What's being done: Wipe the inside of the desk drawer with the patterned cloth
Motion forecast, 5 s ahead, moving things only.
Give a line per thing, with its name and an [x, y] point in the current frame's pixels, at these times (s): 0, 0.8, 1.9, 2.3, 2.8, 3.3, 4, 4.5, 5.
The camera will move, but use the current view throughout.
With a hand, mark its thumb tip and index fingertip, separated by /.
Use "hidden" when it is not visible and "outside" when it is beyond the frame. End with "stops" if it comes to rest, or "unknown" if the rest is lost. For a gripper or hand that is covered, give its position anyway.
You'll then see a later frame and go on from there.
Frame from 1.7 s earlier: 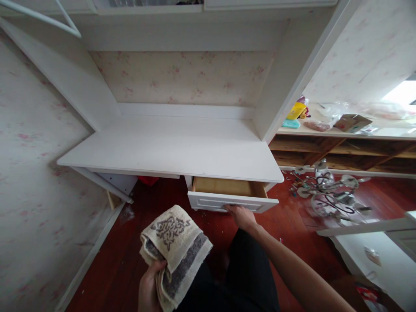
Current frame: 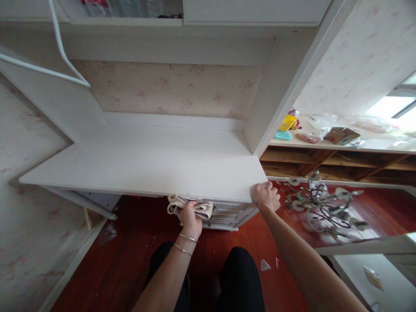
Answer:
cream patterned cloth: [191, 208] [244, 215] [188, 214] [189, 212] [221, 211] [242, 218] [192, 213] [238, 215] [214, 218]
left hand: [197, 201]/[191, 197] [242, 208]/[245, 208] [188, 203]/[187, 203] [192, 206]/[188, 204] [222, 204]/[219, 201] [243, 211]/[241, 210] [194, 207]/[191, 205] [238, 207]/[240, 205] [214, 212]/[214, 211]

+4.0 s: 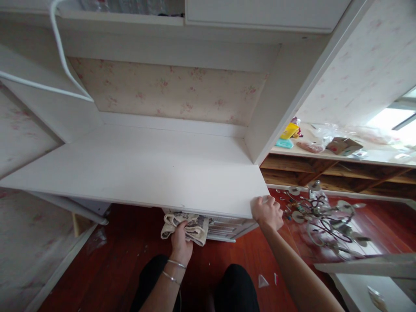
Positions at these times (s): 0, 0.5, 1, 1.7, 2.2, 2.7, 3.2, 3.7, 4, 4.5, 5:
cream patterned cloth: [186, 228] [236, 233] [210, 232] [209, 230] [237, 235] [181, 228] [212, 231] [198, 231] [190, 231] [164, 234] [189, 184]
left hand: [189, 221]/[186, 218] [237, 223]/[239, 221] [211, 226]/[210, 224] [209, 221]/[209, 215] [235, 227]/[235, 226] [185, 221]/[182, 219] [212, 221]/[212, 217] unknown

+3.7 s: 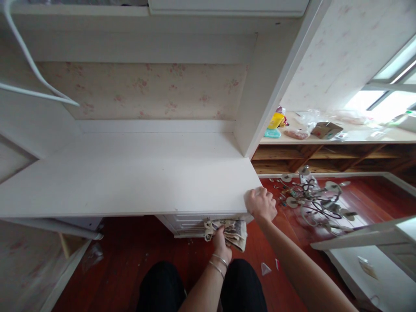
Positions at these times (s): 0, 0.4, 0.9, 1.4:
cream patterned cloth: [195, 233] [187, 234] [157, 243] [179, 187]

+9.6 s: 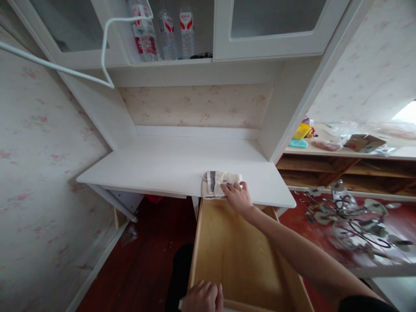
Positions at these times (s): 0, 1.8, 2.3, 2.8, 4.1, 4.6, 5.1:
cream patterned cloth: [220, 185] [254, 247] [262, 273] [223, 265] [251, 226] [259, 271] [231, 262]
right hand: [229, 193]/[222, 186] [253, 269]/[252, 245] [257, 278]/[252, 262] [215, 275]/[213, 257] [248, 230]/[244, 221] [259, 291]/[249, 267] [224, 280]/[220, 257]

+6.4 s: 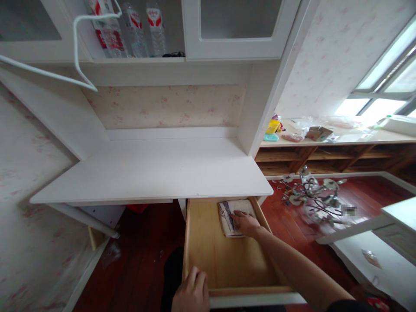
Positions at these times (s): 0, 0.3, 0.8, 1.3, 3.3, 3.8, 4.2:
cream patterned cloth: [237, 218] [243, 242] [229, 256] [209, 254] [243, 250] [243, 251] [234, 254]
right hand: [239, 226]/[231, 216] [248, 254]/[237, 242] [225, 271]/[219, 255] [204, 267]/[199, 254] [252, 264]/[235, 251] [252, 268]/[234, 246] [238, 271]/[224, 251]

